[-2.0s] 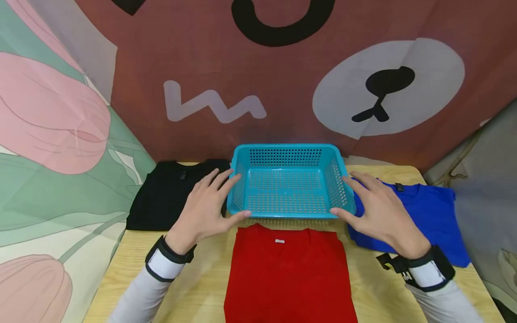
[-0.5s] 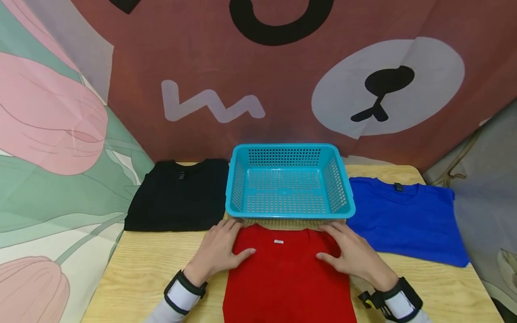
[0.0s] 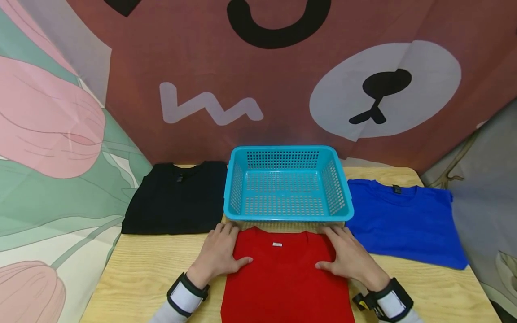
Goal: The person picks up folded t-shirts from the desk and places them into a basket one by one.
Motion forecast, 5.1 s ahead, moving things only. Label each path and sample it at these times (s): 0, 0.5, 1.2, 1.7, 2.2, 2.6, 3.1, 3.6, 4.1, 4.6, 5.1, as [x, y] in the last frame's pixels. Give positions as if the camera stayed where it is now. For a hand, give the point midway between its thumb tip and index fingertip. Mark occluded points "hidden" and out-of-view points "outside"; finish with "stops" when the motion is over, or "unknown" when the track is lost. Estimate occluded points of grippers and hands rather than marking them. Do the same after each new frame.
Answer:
red folded t-shirt: [287, 283] [286, 282] [287, 282] [288, 282] [289, 281] [291, 271] [291, 241] [293, 204] [288, 183] [288, 180] [286, 187]
left hand: [247, 244] [248, 249] [245, 257] [247, 256] [244, 256] [242, 243] [239, 213] [243, 177] [245, 156] [249, 156] [247, 163]
right hand: [319, 247] [322, 254] [328, 262] [329, 255] [336, 249] [347, 240] [347, 211] [346, 172] [334, 153] [330, 155] [325, 162]

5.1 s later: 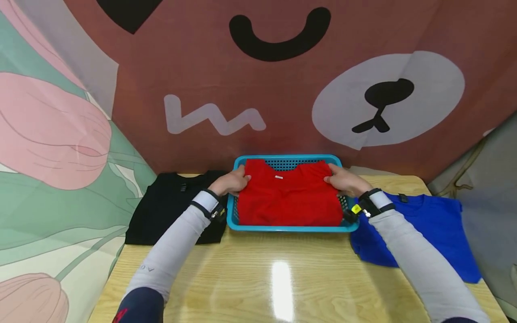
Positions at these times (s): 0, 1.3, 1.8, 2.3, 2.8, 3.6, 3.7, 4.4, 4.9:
black folded t-shirt: [177, 207] [177, 207] [177, 207] [177, 207] [177, 207] [177, 207] [177, 207] [181, 220] [183, 234]
left hand: [250, 172] [267, 209] [263, 219] [265, 211] [231, 205] [195, 208] [193, 211] [195, 230] [190, 234]
right hand: [328, 171] [315, 195] [316, 208] [312, 202] [257, 213] [210, 240] [212, 239] [219, 250] [227, 265]

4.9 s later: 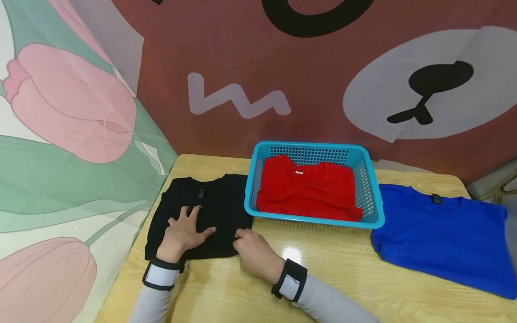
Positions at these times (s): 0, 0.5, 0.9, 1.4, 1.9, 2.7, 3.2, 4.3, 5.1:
black folded t-shirt: [200, 216] [204, 222] [204, 237] [209, 261] [228, 271] [269, 277] [279, 279] [299, 289] [303, 288]
left hand: [207, 217] [169, 203] [167, 219] [170, 228] [192, 237] [229, 242] [239, 241] [257, 249] [266, 264]
right hand: [241, 250] [243, 259] [242, 276] [249, 310] outside outside [333, 255] [345, 266] [345, 279]

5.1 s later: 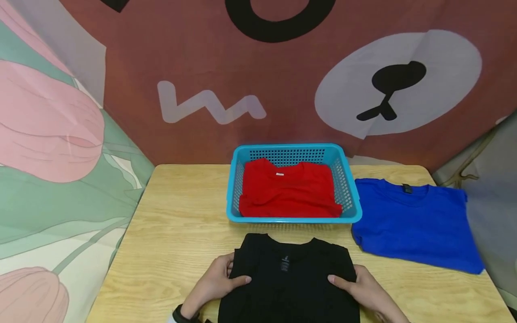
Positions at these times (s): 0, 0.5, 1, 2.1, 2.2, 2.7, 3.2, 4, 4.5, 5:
black folded t-shirt: [290, 290] [290, 290] [291, 288] [297, 267] [298, 257] [296, 230] [298, 206] [292, 187] stops
left hand: [252, 269] [246, 259] [243, 256] [241, 222] [241, 213] [242, 185] [240, 171] [241, 161] [243, 159] [248, 160]
right hand: [331, 274] [334, 280] [339, 267] [357, 233] [358, 222] [351, 195] [348, 174] [333, 164] [330, 160] [329, 159]

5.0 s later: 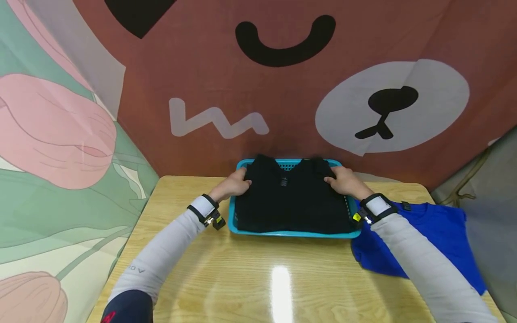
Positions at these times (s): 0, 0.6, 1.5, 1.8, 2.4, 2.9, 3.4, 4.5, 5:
left hand: [251, 172] [254, 182] [266, 199] [268, 204] [297, 227] [324, 259] [344, 268] [379, 277] [379, 277]
right hand: [329, 173] [329, 178] [321, 185] [324, 185] [358, 201] [392, 220] [422, 227] [435, 235] [434, 245]

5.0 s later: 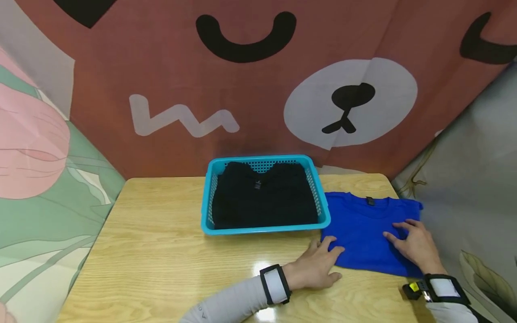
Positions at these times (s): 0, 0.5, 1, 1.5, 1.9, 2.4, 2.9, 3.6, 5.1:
blue folded t-shirt: [373, 233] [373, 248] [374, 259] [376, 270] [376, 282] [372, 289] [360, 294] [323, 295] [266, 293]
left hand: [347, 263] [344, 258] [346, 254] [345, 252] [336, 256] [323, 262] [305, 259] [272, 259] [225, 273]
right hand: [394, 230] [393, 242] [394, 254] [397, 266] [398, 277] [411, 265] unknown

